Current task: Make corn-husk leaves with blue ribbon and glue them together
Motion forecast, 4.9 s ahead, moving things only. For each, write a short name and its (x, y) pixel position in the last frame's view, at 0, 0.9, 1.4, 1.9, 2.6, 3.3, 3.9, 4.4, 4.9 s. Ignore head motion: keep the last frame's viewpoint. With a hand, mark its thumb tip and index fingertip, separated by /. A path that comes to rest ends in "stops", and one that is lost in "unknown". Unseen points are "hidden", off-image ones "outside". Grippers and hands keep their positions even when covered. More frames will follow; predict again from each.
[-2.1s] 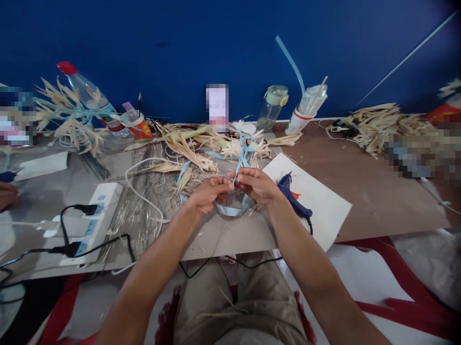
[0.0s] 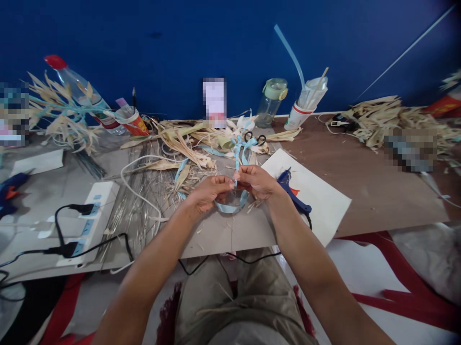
corn-husk leaf sprig on a blue-wrapped wire stem: (238, 158) (245, 160) (244, 161) (245, 161) (252, 161) (227, 161) (236, 157) (231, 162) (241, 155)
light blue ribbon strip: (232, 209) (232, 211) (232, 216) (231, 214) (230, 218) (231, 214) stops
left hand: (239, 186)/(231, 189) (236, 179)/(238, 192) (239, 183)/(239, 195) (241, 193)/(236, 195) (245, 207)/(241, 205) (237, 191)/(230, 191) (240, 193)/(232, 193) (239, 194)/(231, 194) (244, 193)/(233, 194)
right hand: (234, 176)/(240, 179) (238, 178)/(240, 181) (241, 180)/(241, 184) (241, 185)/(243, 187) (246, 186)/(247, 190) (236, 171)/(234, 178) (231, 178)/(239, 180) (233, 180)/(232, 182) (237, 172)/(247, 174)

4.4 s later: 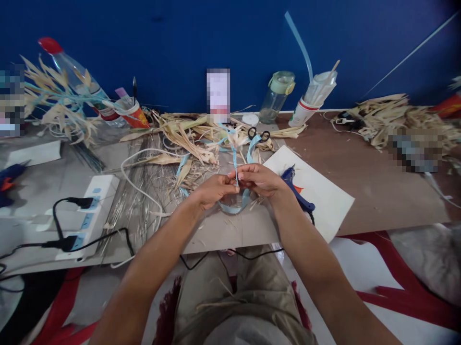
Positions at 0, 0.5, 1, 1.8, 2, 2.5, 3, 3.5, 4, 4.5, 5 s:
corn-husk leaf sprig on a blue-wrapped wire stem: (235, 157) (246, 150) (250, 150) (243, 153) (248, 154) (250, 148) (248, 149) (243, 152) (239, 149) (237, 149) (250, 144)
left hand: (243, 190)/(235, 190) (248, 189)/(237, 190) (246, 186)/(238, 187) (244, 185)/(237, 186) (245, 185)/(236, 186) (245, 186)/(235, 185) (246, 182)/(238, 184) (242, 184)/(236, 185) (242, 179)/(234, 182) (245, 182)/(235, 184) (243, 177)/(244, 184)
right hand: (237, 176)/(235, 178) (242, 167)/(252, 170) (243, 169)/(252, 171) (239, 170)/(235, 173) (240, 171)/(239, 175) (234, 169)/(247, 173) (236, 168)/(249, 171) (236, 165)/(243, 173) (237, 170)/(238, 173) (233, 173)/(243, 175) (243, 168)/(250, 173)

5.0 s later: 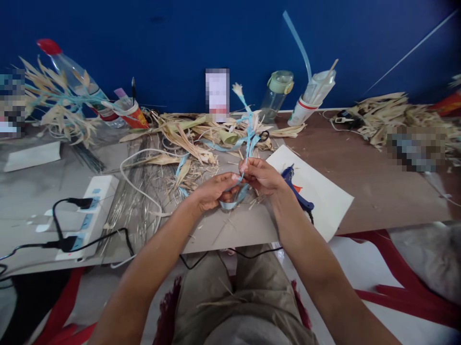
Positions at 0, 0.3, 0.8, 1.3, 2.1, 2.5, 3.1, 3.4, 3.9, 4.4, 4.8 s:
corn-husk leaf sprig on a blue-wrapped wire stem: (249, 144) (250, 144) (249, 144) (245, 149) (250, 147) (255, 145) (259, 148) (261, 148) (250, 146) (243, 147) (250, 145)
right hand: (241, 168)/(249, 172) (243, 168)/(250, 172) (243, 167)/(250, 171) (239, 167)/(251, 171) (239, 167)/(242, 170) (242, 161)/(250, 168) (246, 158)/(255, 165) (245, 159)/(255, 165) (242, 163)/(242, 167) (236, 164)/(246, 169) (235, 164)/(245, 170)

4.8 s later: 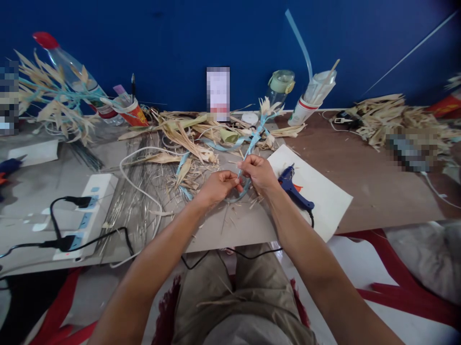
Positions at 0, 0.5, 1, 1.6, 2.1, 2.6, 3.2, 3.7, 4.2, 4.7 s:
corn-husk leaf sprig on a blue-wrapped wire stem: (252, 144) (256, 140) (242, 126) (223, 120) (231, 117) (235, 105) (241, 106) (249, 109) (228, 120) (221, 121)
left hand: (241, 179)/(240, 185) (243, 178)/(240, 184) (237, 175)/(236, 183) (230, 168)/(228, 173) (232, 171)/(231, 175) (235, 175)/(234, 179) (233, 177)/(234, 181) (234, 176)/(234, 180) (227, 166)/(226, 170) (226, 166)/(225, 170)
right hand: (237, 163)/(247, 169) (237, 164)/(243, 168) (241, 158)/(237, 165) (241, 157)/(242, 160) (247, 161)/(248, 158) (239, 134)/(234, 106) (229, 137)/(240, 96) (235, 134)/(260, 74) (279, 167)/(273, 163) (298, 179)/(297, 184)

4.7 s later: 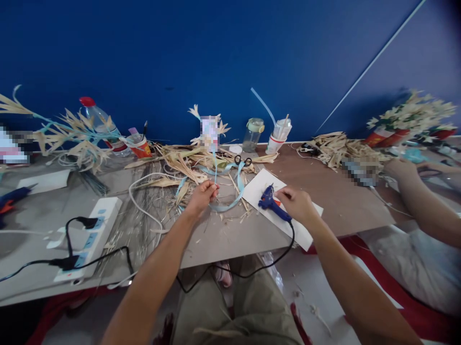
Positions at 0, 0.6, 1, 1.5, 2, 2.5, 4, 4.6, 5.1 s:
corn-husk leaf sprig on a blue-wrapped wire stem: (214, 153) (209, 154) (206, 151) (198, 149) (205, 161) (218, 161) (226, 154) stops
left hand: (219, 186)/(218, 189) (215, 182)/(214, 186) (214, 182)/(214, 185) (212, 180)/(212, 184) (217, 184)/(216, 188) (229, 194)/(227, 199) (226, 197)/(222, 192) (230, 195)/(225, 193) (231, 194)/(225, 192)
right hand: (275, 194)/(276, 198) (250, 160)/(245, 160) (237, 165)/(233, 167) (223, 189)/(219, 183) (249, 192)/(245, 189) (220, 183)/(221, 189) (226, 178)/(221, 178) stops

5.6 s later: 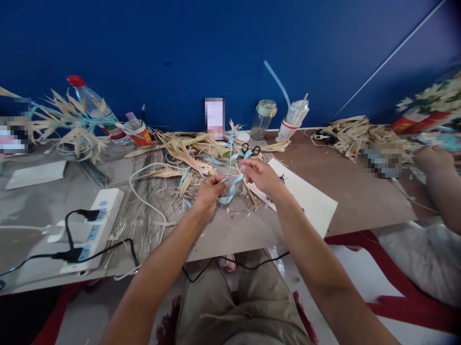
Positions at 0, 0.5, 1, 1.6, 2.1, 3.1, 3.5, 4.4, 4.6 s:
dark blue hot glue gun: (283, 196) (281, 197) (284, 194) (278, 189) (250, 191) (249, 191) (249, 191) (280, 186) (292, 187)
right hand: (242, 167)/(240, 166) (282, 209)/(286, 194) (288, 203)/(287, 192) (267, 197)/(265, 194) (245, 199)/(245, 199) (243, 199)/(245, 200) (243, 199)/(244, 198) (272, 194)/(275, 188) (283, 196)/(290, 190)

